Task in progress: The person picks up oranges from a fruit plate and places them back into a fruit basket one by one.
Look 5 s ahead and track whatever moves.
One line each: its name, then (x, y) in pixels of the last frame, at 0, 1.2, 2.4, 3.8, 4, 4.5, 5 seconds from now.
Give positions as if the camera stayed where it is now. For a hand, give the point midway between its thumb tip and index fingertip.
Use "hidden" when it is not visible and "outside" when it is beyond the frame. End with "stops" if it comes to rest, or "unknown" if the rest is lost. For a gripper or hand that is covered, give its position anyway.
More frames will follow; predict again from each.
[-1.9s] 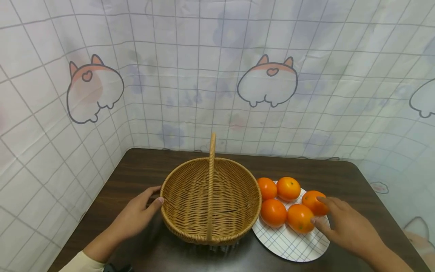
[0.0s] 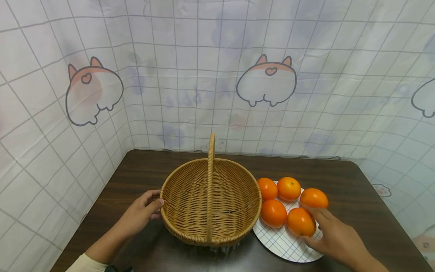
orange: (301, 222) (303, 205) (286, 192) (264, 191) (262, 191) (255, 191) (204, 209)
right hand: (297, 220) (300, 205) (285, 189) (263, 186) (261, 186) (256, 187) (260, 189)

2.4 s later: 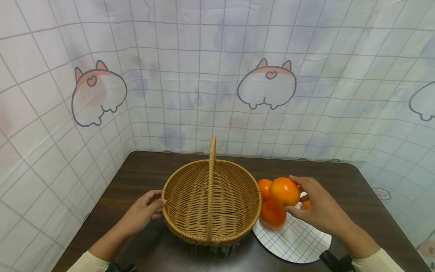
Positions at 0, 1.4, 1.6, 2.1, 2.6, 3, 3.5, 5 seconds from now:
orange: (285, 192) (262, 189) (260, 188) (252, 190) (220, 209) stops
right hand: (284, 191) (263, 187) (260, 187) (256, 187) (259, 190) (268, 193) (279, 195) (308, 199)

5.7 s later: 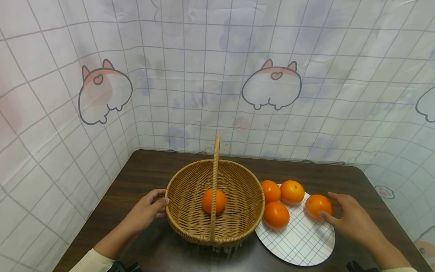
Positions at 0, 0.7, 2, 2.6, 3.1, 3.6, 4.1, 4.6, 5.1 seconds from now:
orange: (319, 207) (320, 208) (318, 208) (314, 205) (311, 201) (305, 197) (299, 195) (295, 193) (288, 191)
right hand: (318, 202) (317, 202) (312, 203) (308, 200) (305, 196) (300, 193) (296, 190) (290, 188) (283, 186)

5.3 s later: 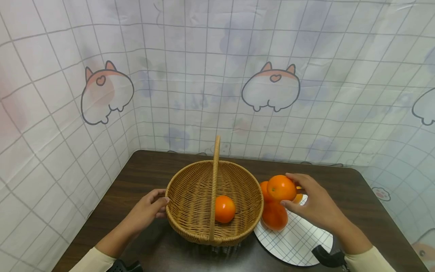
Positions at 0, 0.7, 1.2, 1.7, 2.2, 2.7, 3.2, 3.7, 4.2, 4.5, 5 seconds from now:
orange: (281, 189) (271, 188) (266, 188) (258, 189) (213, 197) stops
right hand: (280, 187) (271, 186) (266, 186) (257, 186) (254, 187) (260, 191) (269, 198) (273, 202) (274, 207) (274, 209) (273, 211)

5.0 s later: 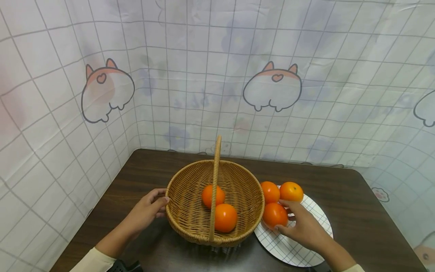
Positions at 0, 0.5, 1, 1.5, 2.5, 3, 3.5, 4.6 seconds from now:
orange: (275, 216) (276, 216) (276, 216) (279, 210) (280, 199) (281, 194) (278, 190) (268, 187)
right hand: (274, 211) (273, 212) (273, 212) (276, 206) (279, 196) (279, 192) (276, 187) (265, 183)

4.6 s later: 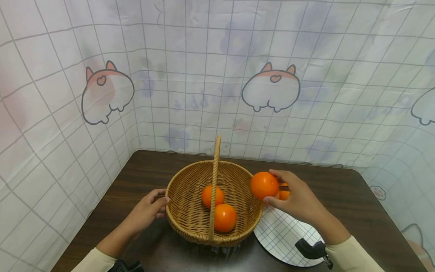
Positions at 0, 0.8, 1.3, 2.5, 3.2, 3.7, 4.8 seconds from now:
orange: (264, 187) (258, 188) (223, 193) stops
right hand: (264, 183) (257, 184) (255, 184) (273, 191) (283, 191) (288, 192) (288, 188)

